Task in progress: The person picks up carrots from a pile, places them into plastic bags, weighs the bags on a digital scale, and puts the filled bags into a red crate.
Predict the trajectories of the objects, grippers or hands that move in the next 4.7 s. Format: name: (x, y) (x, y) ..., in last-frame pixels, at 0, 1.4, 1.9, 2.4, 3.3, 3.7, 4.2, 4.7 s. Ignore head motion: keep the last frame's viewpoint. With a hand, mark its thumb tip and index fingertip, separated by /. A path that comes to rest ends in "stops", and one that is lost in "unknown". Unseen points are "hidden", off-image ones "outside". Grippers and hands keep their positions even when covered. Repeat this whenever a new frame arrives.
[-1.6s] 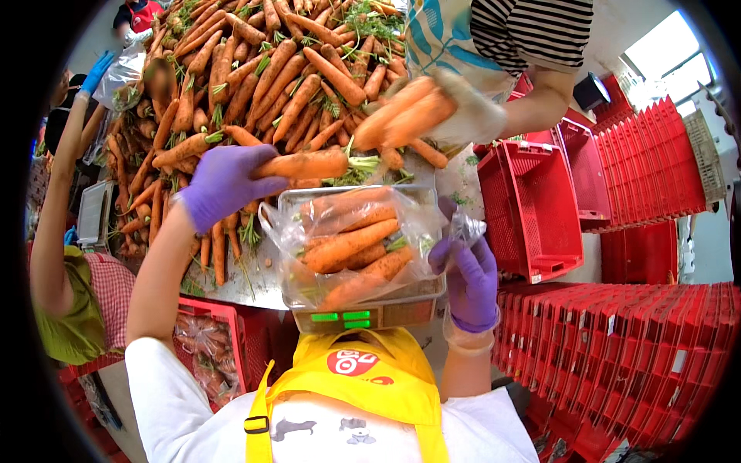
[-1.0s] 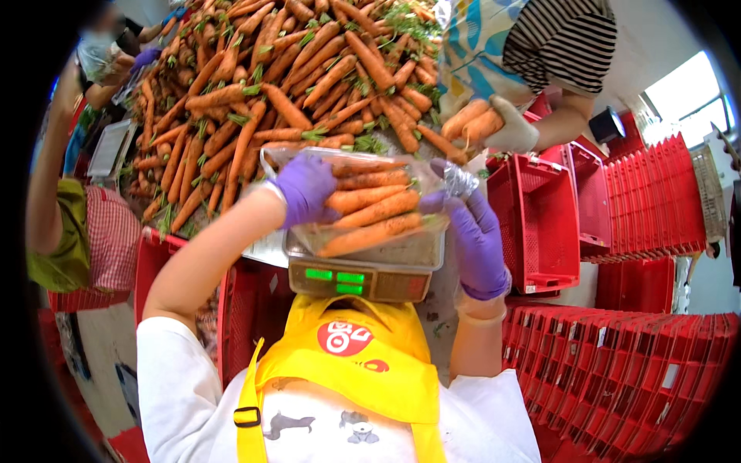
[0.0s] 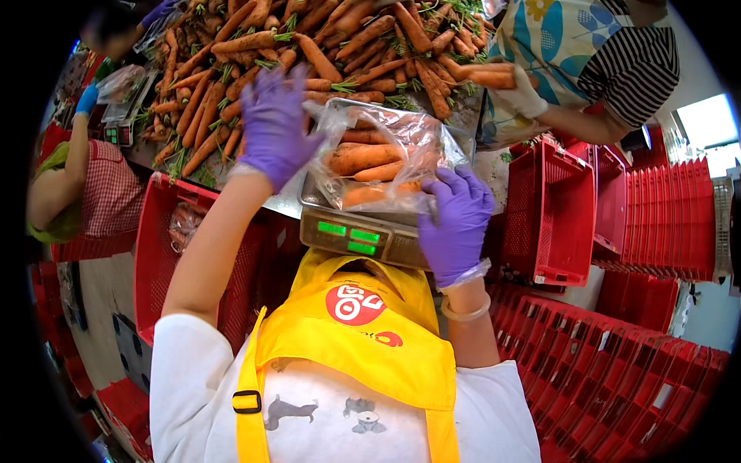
clear plastic bag filled with carrots: (380, 162) (389, 175) (384, 170) (372, 162) (349, 156) (357, 168) (352, 180) (338, 150)
thick dirt-speckled carrot: (365, 157) (374, 178) (363, 188) (378, 164) hidden hidden hidden hidden
thick carrot with long green top: hidden (240, 112) (240, 112) (240, 112) (240, 112) (240, 112) (228, 132) (196, 43)
left hand: (329, 127)/(310, 72) (313, 212)/(331, 144) (310, 191)/(336, 126) (286, 159)/(319, 117) (327, 178)/(354, 152) (344, 185)/(369, 155) (342, 181)/(366, 158) (329, 170)/(353, 139)
right hand: (420, 205)/(435, 180) (382, 214)/(382, 200) (397, 213)/(403, 189) (414, 191)/(411, 158) (296, 9)/outside (214, 47)/(205, 28) (217, 115)/(215, 115) (199, 60)/(210, 53)

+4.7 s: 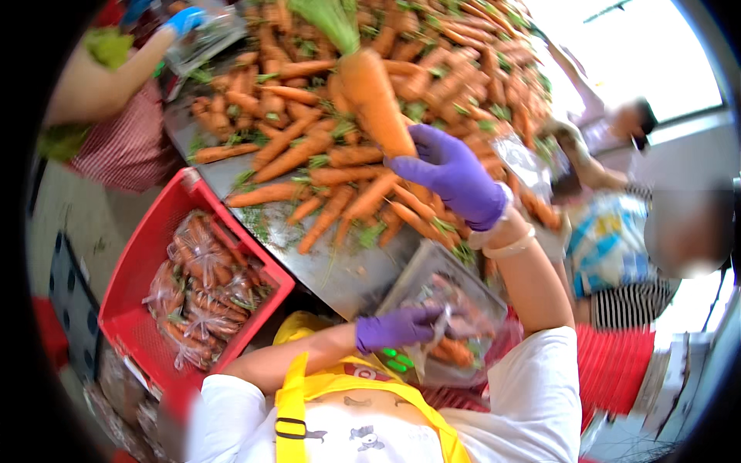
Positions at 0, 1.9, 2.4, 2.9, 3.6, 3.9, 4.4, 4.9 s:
clear plastic bag filled with carrots: (454, 326) (466, 339) (496, 371) (499, 367) (457, 332) (459, 341) (453, 334) (276, 349)
thick carrot with long green top: (377, 110) (466, 335) (503, 384) hidden hidden hidden hidden hidden
left hand: (438, 336)/(458, 312) (489, 371)/(490, 333) (491, 367)/(496, 340) (503, 351)/(526, 338) (458, 309)/(453, 312) (478, 294)/(485, 282) (476, 312)/(476, 304) (383, 358)/(421, 360)
right hand: (394, 169)/(392, 149) (454, 311)/(451, 299) (543, 373)/(574, 370) (533, 376)/(532, 364) (467, 351)/(472, 357) (485, 379)/(475, 376) (512, 335)/(505, 335) (368, 376)/(377, 330)

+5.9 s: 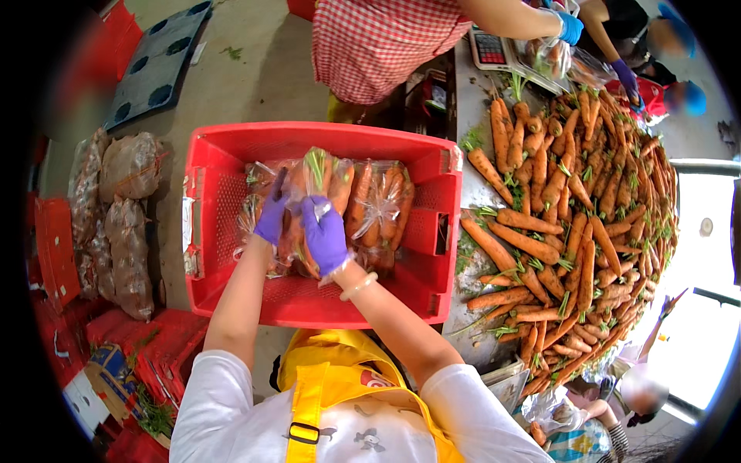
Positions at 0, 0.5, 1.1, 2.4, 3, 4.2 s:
clear plastic bag filled with carrots: (318, 203) (344, 225) stops
clear plastic bag: hidden (516, 438) (516, 438) (470, 413) (482, 410) (499, 418)
slim orange carrot: hidden hidden hidden (478, 412) (479, 422) (493, 426)
left hand: (293, 188)/(294, 175) (311, 244)/(299, 222) (504, 376)/(524, 358) (474, 401)/(469, 388) (481, 410)/(490, 404) (500, 403)/(515, 393)
right hand: (306, 206)/(303, 202) (410, 338)/(410, 324) (461, 420)/(467, 411) (469, 433)/(457, 432) (466, 435)/(468, 432) (471, 453)/(507, 449)

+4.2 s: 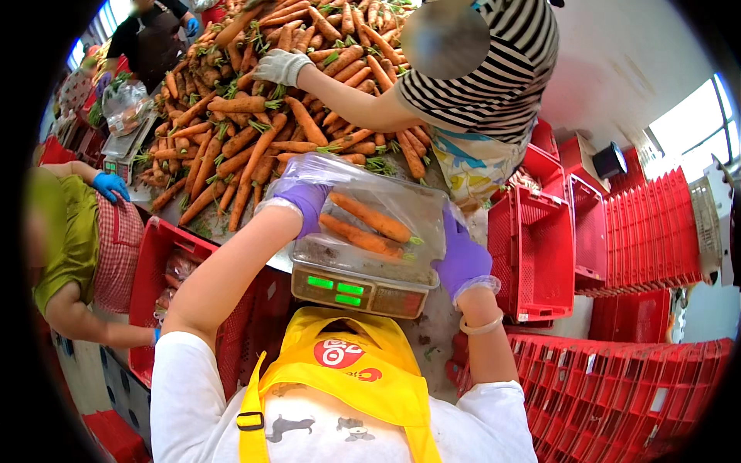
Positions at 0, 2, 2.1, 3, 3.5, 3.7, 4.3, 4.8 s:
clear plastic bag: (373, 214) (363, 230) stops
left hand: (330, 214)/(336, 190) (196, 140)/(196, 134) (198, 140)/(198, 137) (208, 150)/(206, 152) stops
right hand: (438, 262)/(451, 205) (264, 214)/(261, 201) (265, 216)/(262, 202) (266, 206)/(266, 195) (260, 218)/(258, 204) (261, 216)/(258, 204) (264, 217)/(263, 207) (264, 223)/(263, 212)

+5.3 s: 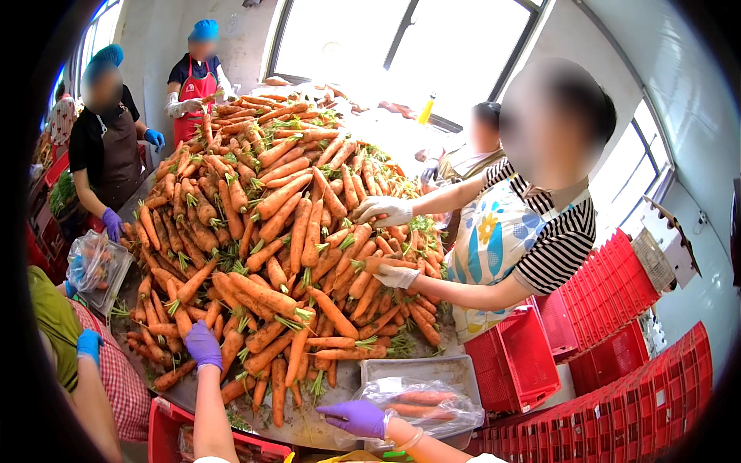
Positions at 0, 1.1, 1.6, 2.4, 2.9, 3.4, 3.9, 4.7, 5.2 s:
tapered carrot with thin stem: hidden hidden hidden hidden hidden hidden hidden (209, 332) (359, 408)
left hand: (211, 329)/(203, 328) (210, 328)/(202, 327) (210, 328)/(203, 327) (211, 329)/(202, 327) (210, 329)/(202, 327) (211, 330)/(202, 327) (212, 329)/(205, 328) (213, 345)/(208, 348) (366, 438)/(348, 422)

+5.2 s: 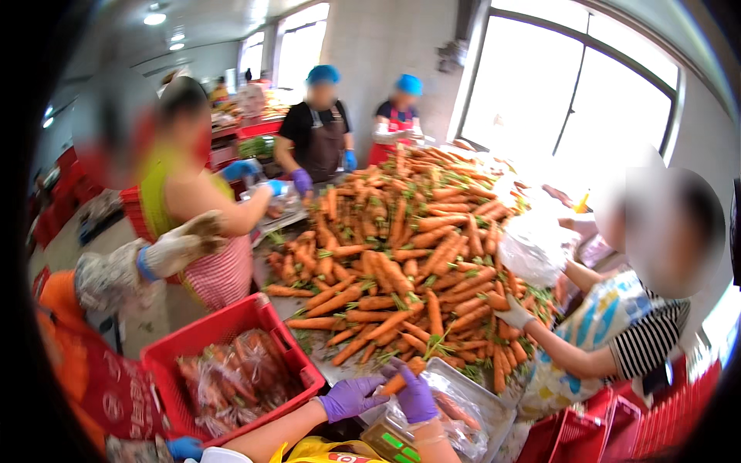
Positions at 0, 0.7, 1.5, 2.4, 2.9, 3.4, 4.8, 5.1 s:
tapered carrot with thin stem: (403, 376) (434, 401) (467, 423) (470, 450) (459, 447) (472, 432) stops
left hand: (387, 397)/(386, 382) (268, 421)/(263, 418) (270, 422)/(259, 419) (264, 424)/(252, 420) stops
right hand: (405, 371)/(398, 361) (444, 361)/(431, 361) (504, 390)/(491, 397) (511, 425)/(499, 432) (502, 424)/(488, 424) (499, 420)/(488, 415) stops

